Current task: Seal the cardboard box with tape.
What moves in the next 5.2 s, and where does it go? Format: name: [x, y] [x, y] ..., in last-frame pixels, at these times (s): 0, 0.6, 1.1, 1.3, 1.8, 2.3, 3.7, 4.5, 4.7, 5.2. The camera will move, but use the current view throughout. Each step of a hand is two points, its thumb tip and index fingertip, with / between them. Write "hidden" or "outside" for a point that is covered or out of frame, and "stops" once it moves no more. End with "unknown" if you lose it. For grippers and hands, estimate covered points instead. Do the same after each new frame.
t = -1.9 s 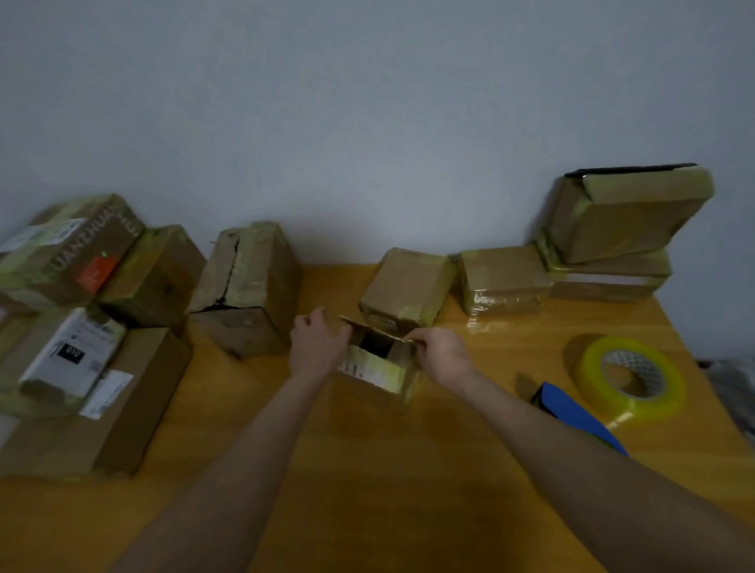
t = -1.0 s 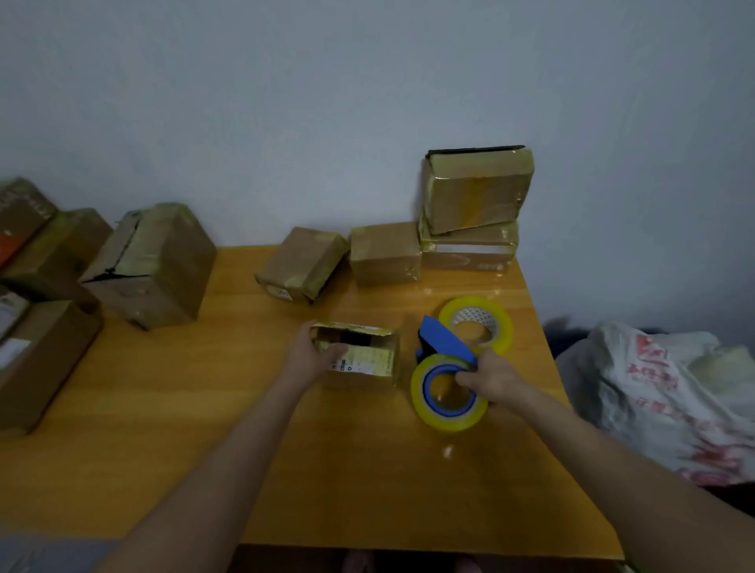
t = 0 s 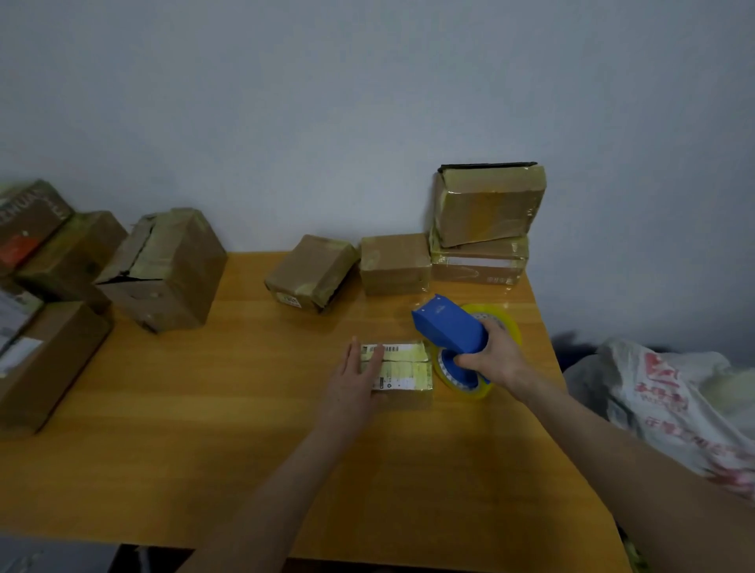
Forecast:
small cardboard box with yellow label: [396, 372] [379, 364] [383, 368] [385, 375] [380, 377] [378, 384] [378, 383] [385, 385] [385, 386] [390, 376]
blue tape dispenser with tape roll: [460, 345] [453, 310] [444, 322] [445, 326] [434, 340] [395, 341] [411, 344] [403, 346] [402, 345] [460, 353]
left hand: [385, 391]/[378, 338] [339, 382]/[364, 337] [371, 383]/[354, 334] [374, 384]/[367, 340] [369, 386]/[367, 346] [366, 381]/[365, 355] [321, 350]/[319, 357] [364, 389]/[363, 347] [361, 382]/[360, 345] [353, 390]/[361, 347]
right hand: [453, 360]/[465, 325] [443, 321]/[465, 297] [433, 336]/[455, 309] [437, 341]/[455, 311] [439, 352]/[443, 319] [411, 359]/[396, 315] [413, 354]/[396, 311] [398, 354]/[404, 316] [400, 352]/[400, 313] [470, 365]/[452, 324]

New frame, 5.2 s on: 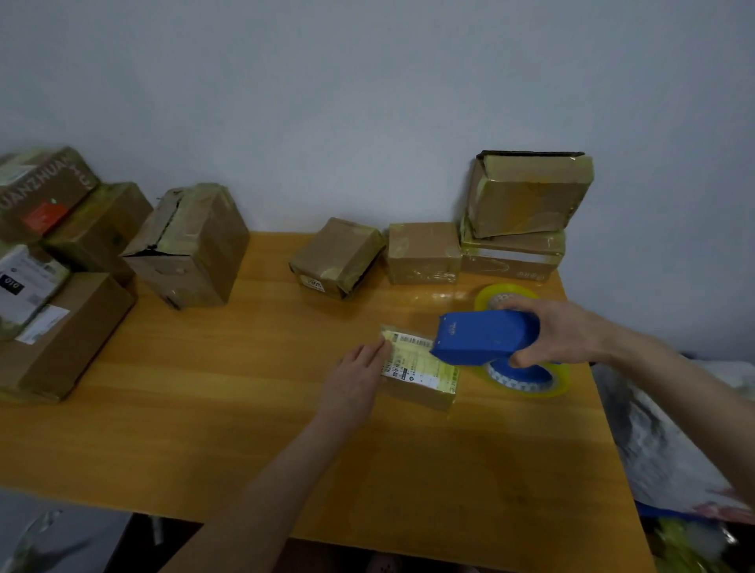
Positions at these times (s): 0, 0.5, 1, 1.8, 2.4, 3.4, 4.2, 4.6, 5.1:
small cardboard box with yellow label: [419, 367] [398, 370] [396, 370] [400, 366] [392, 358] [398, 351] stops
blue tape dispenser with tape roll: [500, 350] [478, 363] [490, 372] [511, 401] [514, 368] [487, 343] [463, 361] [470, 373] [499, 373]
left hand: [379, 378]/[388, 336] [410, 384]/[408, 333] [407, 388]/[414, 341] [404, 387]/[418, 344] [440, 373]/[435, 338] [435, 307]/[449, 324] [397, 348]/[401, 355] [374, 351]/[376, 361] [359, 365]/[362, 376]
right hand: [507, 362]/[489, 319] [485, 388]/[469, 339] [504, 401]/[476, 338] [500, 411]/[484, 381] [508, 370]/[504, 336] [507, 379]/[477, 320] [481, 384]/[445, 315] [490, 395]/[449, 330] [519, 395]/[480, 332]

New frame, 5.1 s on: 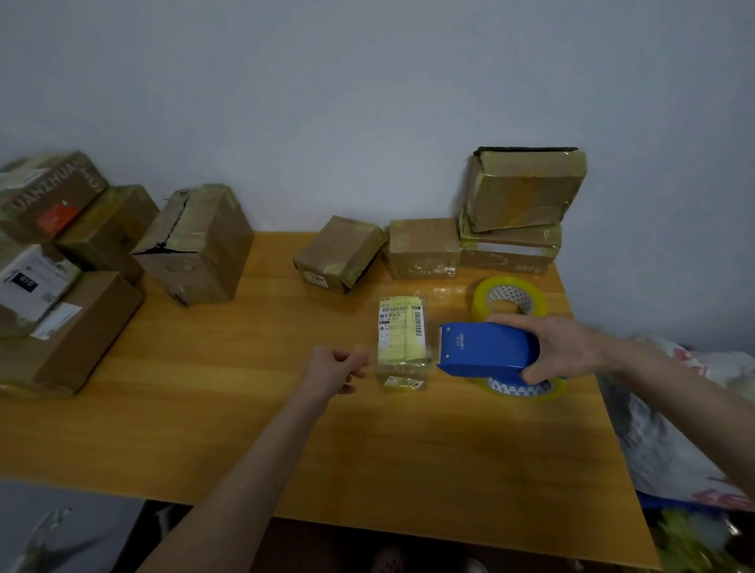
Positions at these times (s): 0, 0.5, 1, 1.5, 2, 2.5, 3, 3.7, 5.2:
small cardboard box with yellow label: [402, 340] [402, 340] [400, 335] [400, 336] [402, 337] [400, 337] [401, 336] [397, 336] [390, 329]
blue tape dispenser with tape roll: [499, 357] [480, 362] [474, 369] [507, 370] [488, 374] [488, 367] [478, 386] [493, 380] [487, 385]
left hand: [364, 353]/[367, 363] [373, 360]/[371, 371] [394, 376]/[404, 333] [382, 380]/[401, 336] [387, 380]/[401, 336] [389, 379]/[403, 336] [386, 366]/[382, 325] [388, 366]/[383, 352] [411, 373]/[408, 323]
right hand: [518, 378]/[480, 319] [499, 385]/[459, 336] [472, 393]/[458, 339] [510, 392]/[485, 339] [479, 387]/[460, 345] [468, 372]/[471, 349] [474, 365]/[481, 381] [414, 361]/[418, 335] [477, 380]/[503, 362]

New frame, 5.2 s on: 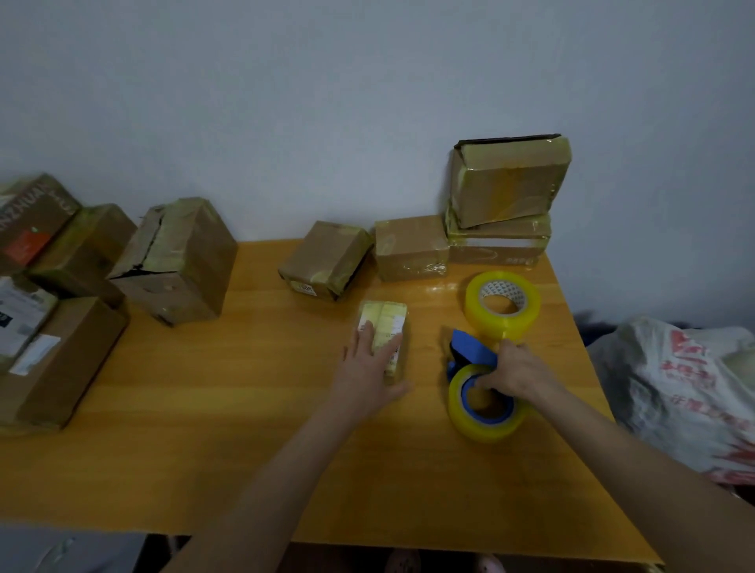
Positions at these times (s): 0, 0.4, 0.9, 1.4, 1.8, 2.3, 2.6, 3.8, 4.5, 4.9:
blue tape dispenser with tape roll: [485, 388] [486, 382] [487, 330] [455, 341] [454, 352] [483, 359] [492, 363] [474, 377] [496, 380] [471, 375]
left hand: [406, 381]/[399, 329] [393, 367]/[405, 333] [383, 302]/[376, 300] [394, 322]/[394, 332] [387, 329]/[389, 338] [322, 351]/[316, 360] [333, 356]/[327, 365] [387, 357]/[395, 325] [391, 388]/[403, 342] [391, 388]/[404, 342]
right hand: [474, 382]/[499, 361] [493, 382]/[502, 366] [479, 330]/[489, 306] [466, 366]/[449, 320] [459, 376]/[444, 325] [492, 377]/[467, 322] [499, 381]/[472, 328] [474, 400]/[461, 352] [498, 402]/[479, 363] [458, 388]/[457, 364]

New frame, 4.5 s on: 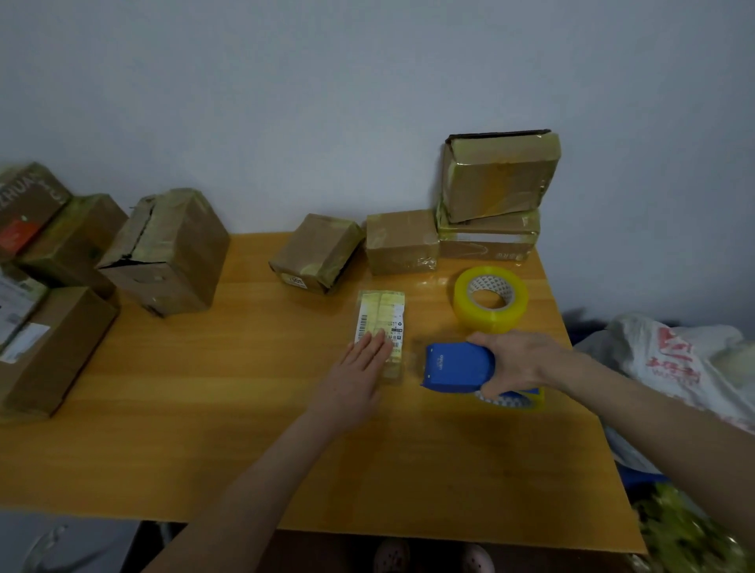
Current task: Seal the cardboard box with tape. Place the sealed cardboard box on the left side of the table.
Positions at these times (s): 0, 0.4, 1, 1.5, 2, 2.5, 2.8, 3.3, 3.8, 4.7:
small cardboard box with yellow label: [380, 332] [380, 331] [381, 331] [379, 333] [381, 333] [380, 330] [381, 322] [380, 325] [378, 326] [177, 232]
blue tape dispenser with tape roll: [479, 373] [457, 369] [462, 371] [478, 363] stops
left hand: [376, 380]/[389, 334] [376, 380]/[390, 334] [375, 368]/[381, 326] [352, 346]/[351, 338] [361, 366]/[352, 340] [365, 367]/[348, 346] [360, 347]/[350, 320] [361, 336]/[359, 330] [350, 322]/[346, 312] [108, 240]/[106, 231]
right hand: [481, 395]/[464, 356] [442, 381]/[442, 357] [455, 358]/[463, 372] [387, 345]/[393, 329] [392, 361]/[398, 323] [371, 362]/[396, 333] [382, 353]/[394, 315] [375, 352]/[387, 315] [378, 333]/[414, 317] [144, 261]/[165, 224]

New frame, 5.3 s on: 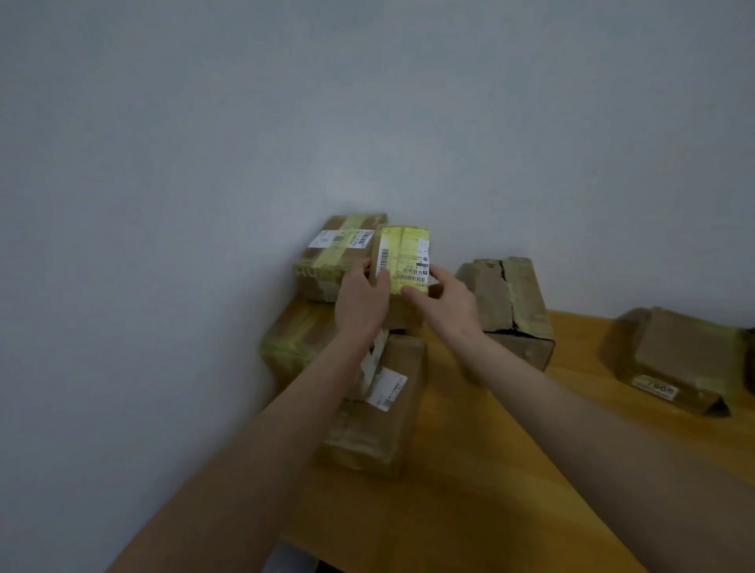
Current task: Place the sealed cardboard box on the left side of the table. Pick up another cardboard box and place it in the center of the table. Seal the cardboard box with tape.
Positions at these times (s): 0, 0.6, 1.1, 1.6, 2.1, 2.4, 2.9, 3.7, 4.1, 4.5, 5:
small cardboard box with yellow label: [403, 272] [341, 218] [325, 223] stops
larger brown cardboard box with torn top seam: [507, 314] [507, 314] [507, 314] [516, 322] [642, 414] outside outside outside outside outside outside
left hand: [381, 267]/[369, 256] [309, 207]/[312, 198] [376, 194]/[371, 168] [504, 321]/[487, 324] [601, 346]/[554, 334] [731, 407]/[679, 387] outside outside outside outside outside
right hand: [403, 283]/[419, 263] [341, 224]/[344, 204] [400, 244]/[423, 221] [518, 325]/[558, 322] [715, 408]/[701, 369] outside outside outside outside outside outside

